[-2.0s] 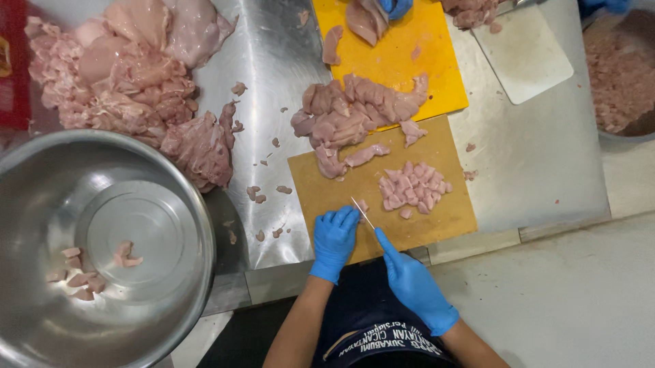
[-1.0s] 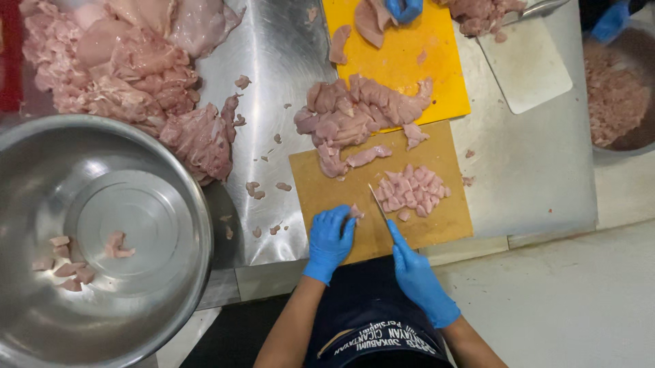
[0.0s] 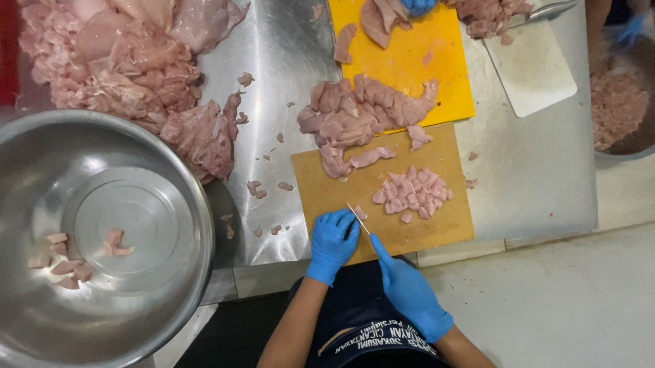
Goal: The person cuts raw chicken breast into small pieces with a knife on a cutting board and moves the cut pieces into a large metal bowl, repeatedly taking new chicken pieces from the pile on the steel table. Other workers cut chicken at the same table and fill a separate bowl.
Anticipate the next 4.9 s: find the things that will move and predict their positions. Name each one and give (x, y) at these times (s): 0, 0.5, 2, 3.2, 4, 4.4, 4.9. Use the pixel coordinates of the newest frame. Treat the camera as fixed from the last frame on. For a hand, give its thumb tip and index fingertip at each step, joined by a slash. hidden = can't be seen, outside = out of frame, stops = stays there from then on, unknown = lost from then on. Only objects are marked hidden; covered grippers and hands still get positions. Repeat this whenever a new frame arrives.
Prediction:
kitchen knife: (365, 229) (363, 220) (367, 223) (370, 251) (376, 264) (380, 247) (394, 236)
left hand: (356, 223)/(354, 217) (355, 219)/(354, 213) (356, 221)/(354, 215) (407, 219)/(408, 195) (416, 197)/(412, 158) (369, 237)/(362, 221) (366, 228)/(364, 223)
right hand: (383, 264)/(376, 234) (378, 252)/(371, 226) (380, 253)/(375, 224) (376, 277)/(382, 274) (376, 275)/(386, 279) (386, 271)/(388, 262) (401, 257)/(406, 248)

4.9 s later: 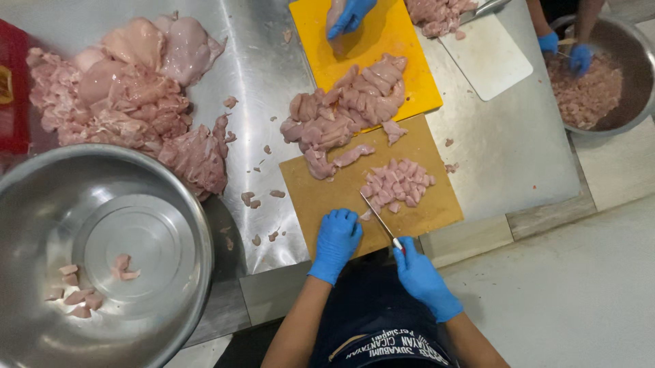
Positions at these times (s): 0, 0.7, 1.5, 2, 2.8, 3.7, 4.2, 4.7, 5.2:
kitchen knife: (387, 229) (386, 218) (430, 198) (382, 228) (390, 208) (371, 222) (350, 222) (357, 229) (388, 215)
long raw chicken strip: (353, 155) (353, 155) (353, 155) (335, 146) (291, 112) (328, 202) (315, 205) stops
thick raw chicken piece: (319, 166) (319, 166) (319, 166) (325, 162) (280, 116) (254, 213) stops
left hand: (358, 225)/(356, 220) (355, 222)/(356, 218) (361, 171)/(354, 155) (335, 127)/(339, 136) (288, 122)/(289, 101) (327, 217)/(324, 199) (334, 212)/(329, 206) (336, 213)/(331, 206) (340, 207)/(339, 197)
right hand: (397, 249)/(400, 240) (401, 237)/(403, 229) (441, 223)/(440, 215) (398, 242)/(400, 237) (400, 229)/(398, 230) (381, 252)/(383, 224) (366, 257)/(360, 228) (371, 262)/(366, 233) (395, 251)/(396, 223)

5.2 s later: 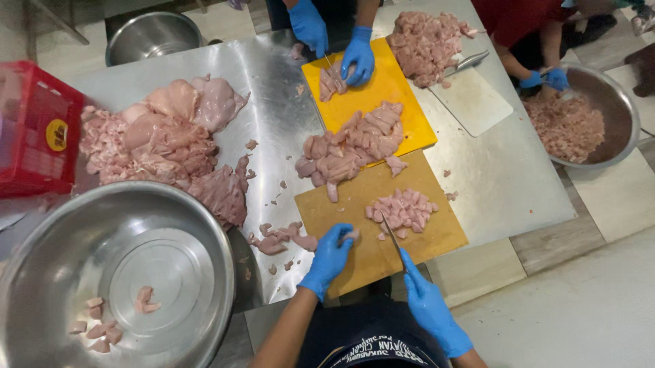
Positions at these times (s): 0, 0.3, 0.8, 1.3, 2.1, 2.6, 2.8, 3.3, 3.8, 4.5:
kitchen knife: (396, 243) (378, 249) (369, 252) (360, 240) (360, 257) (359, 252) (361, 253) (368, 257) (369, 248) (352, 271)
left hand: (351, 238)/(350, 229) (345, 245)/(343, 225) (357, 245)/(355, 238) (355, 244)/(355, 239) (345, 247)/(341, 235) (349, 246)/(348, 241) (349, 248)/(347, 243) (348, 246)/(348, 241) (332, 252)/(328, 239) (335, 252)/(332, 247)
right hand: (406, 278)/(405, 251) (389, 283)/(386, 255) (377, 286)/(376, 257) (369, 276)/(369, 248) (369, 293)/(368, 263) (372, 287)/(367, 255) (380, 290)/(371, 260) (382, 293)/(374, 263) (377, 287)/(377, 258) (363, 308)/(358, 278)

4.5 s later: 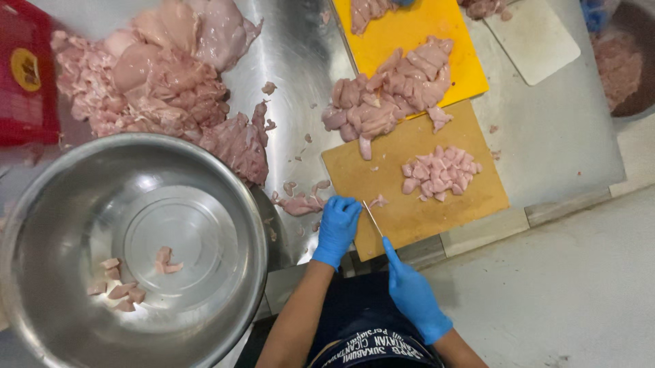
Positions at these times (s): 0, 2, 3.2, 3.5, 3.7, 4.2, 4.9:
kitchen knife: (379, 230) hidden (381, 214) (378, 213) (375, 203) (411, 205) (372, 213)
thick raw chicken piece: (300, 205) (367, 184) (365, 198) stops
left hand: (360, 210)/(358, 205) (358, 178)/(355, 179) (368, 209)/(364, 196) (367, 204)/(366, 197) (368, 205)/(366, 197) (366, 211)/(358, 195) (364, 206)/(362, 200)

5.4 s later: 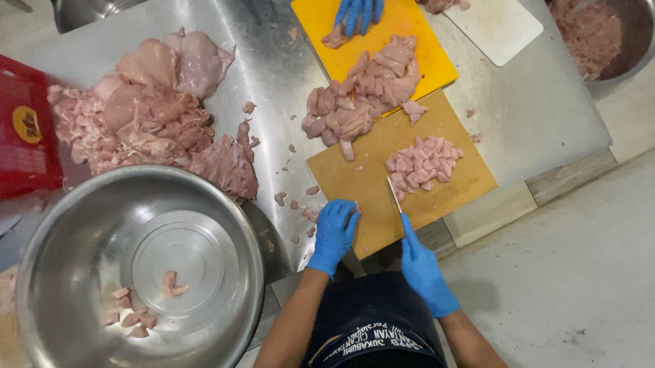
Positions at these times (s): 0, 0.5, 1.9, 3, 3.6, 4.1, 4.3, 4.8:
kitchen knife: (399, 208) (364, 228) (406, 214) (388, 219) (392, 230) (396, 202) (403, 209) (380, 217)
thick raw chicken piece: (350, 210) (349, 212) (342, 215) (368, 207) (368, 213) (364, 207) (347, 212) (355, 206)
left hand: (359, 216)/(352, 207) (353, 220)/(349, 212) (347, 219)/(344, 208) (369, 216)/(365, 210) (361, 221)/(363, 212) (355, 220)/(351, 212) (344, 219)/(341, 214) (353, 212)/(349, 208)
right hand: (401, 244)/(403, 216) (376, 263)/(372, 234) (420, 246)/(416, 219) (406, 250)/(396, 223) (407, 257)/(396, 228) (414, 233)/(407, 207) (422, 243)/(412, 213) (397, 250)/(391, 222)

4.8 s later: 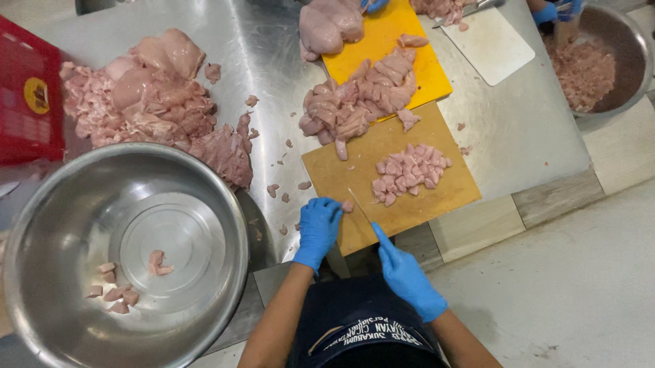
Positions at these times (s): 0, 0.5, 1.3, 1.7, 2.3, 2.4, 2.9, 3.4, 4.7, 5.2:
kitchen knife: (367, 218) (347, 225) (392, 198) (371, 211) (373, 204) (374, 202) hidden hidden (359, 206) (359, 206)
thick raw chicken piece: (345, 206) (337, 210) (342, 193) (338, 207) (348, 194) (352, 197) hidden hidden (342, 198) (347, 192)
left hand: (342, 212)/(339, 207) (337, 219)/(333, 211) (341, 198)/(336, 182) (340, 215)/(325, 192) (354, 198)/(348, 195) (356, 198)/(348, 188) (309, 197)/(306, 194) (314, 185)/(312, 185) (346, 202)/(341, 195) (347, 201)/(344, 196)
right hand: (381, 251)/(377, 223) (361, 257)/(354, 228) (405, 231)/(403, 206) (389, 242)/(382, 216) (388, 235)/(382, 210) (391, 235)/(387, 210) (316, 122)/(309, 98) (346, 136)/(340, 111) (376, 237)/(369, 211) (379, 237)/(370, 210)

